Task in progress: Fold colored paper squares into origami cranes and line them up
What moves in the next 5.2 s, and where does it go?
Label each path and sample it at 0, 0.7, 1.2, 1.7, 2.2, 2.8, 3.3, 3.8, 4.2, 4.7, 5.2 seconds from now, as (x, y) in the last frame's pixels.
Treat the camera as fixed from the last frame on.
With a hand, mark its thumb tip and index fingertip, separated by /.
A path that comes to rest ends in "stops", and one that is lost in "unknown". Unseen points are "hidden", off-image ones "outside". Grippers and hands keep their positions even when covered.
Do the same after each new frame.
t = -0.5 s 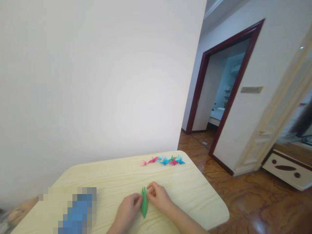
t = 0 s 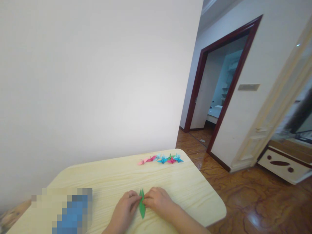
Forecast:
green origami paper crane: (142, 203) (142, 201) (144, 195) (145, 192) (145, 191) (146, 188) (147, 189) (144, 190) (143, 184) (143, 187) (141, 187)
left hand: (140, 201)/(144, 200) (140, 204)/(145, 197) (141, 206)/(144, 197) (144, 196)/(145, 197) (143, 197)/(144, 197) (143, 193)/(146, 191) (143, 193)/(147, 192) (141, 197)/(143, 188) (140, 191)/(140, 189) (141, 192)/(142, 191) (140, 191)/(139, 191)
right hand: (145, 206)/(143, 203) (145, 204)/(144, 200) (146, 197)/(145, 197) (148, 198)/(147, 197) (149, 193)/(150, 193) (147, 192)/(150, 192) (147, 192)/(149, 193) (147, 194)/(146, 190) (142, 189)/(144, 186) (141, 191)/(147, 189) (141, 192)/(146, 189)

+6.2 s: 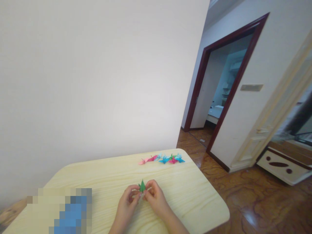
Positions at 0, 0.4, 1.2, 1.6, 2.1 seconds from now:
left hand: (142, 193)/(140, 190) (142, 193)/(142, 193) (143, 195)/(135, 200) (141, 192)/(142, 190) (143, 193)/(145, 192)
right hand: (143, 191)/(146, 189) (144, 192)/(145, 192) (145, 194)/(149, 188) (144, 190)/(146, 185) (147, 192)/(146, 181)

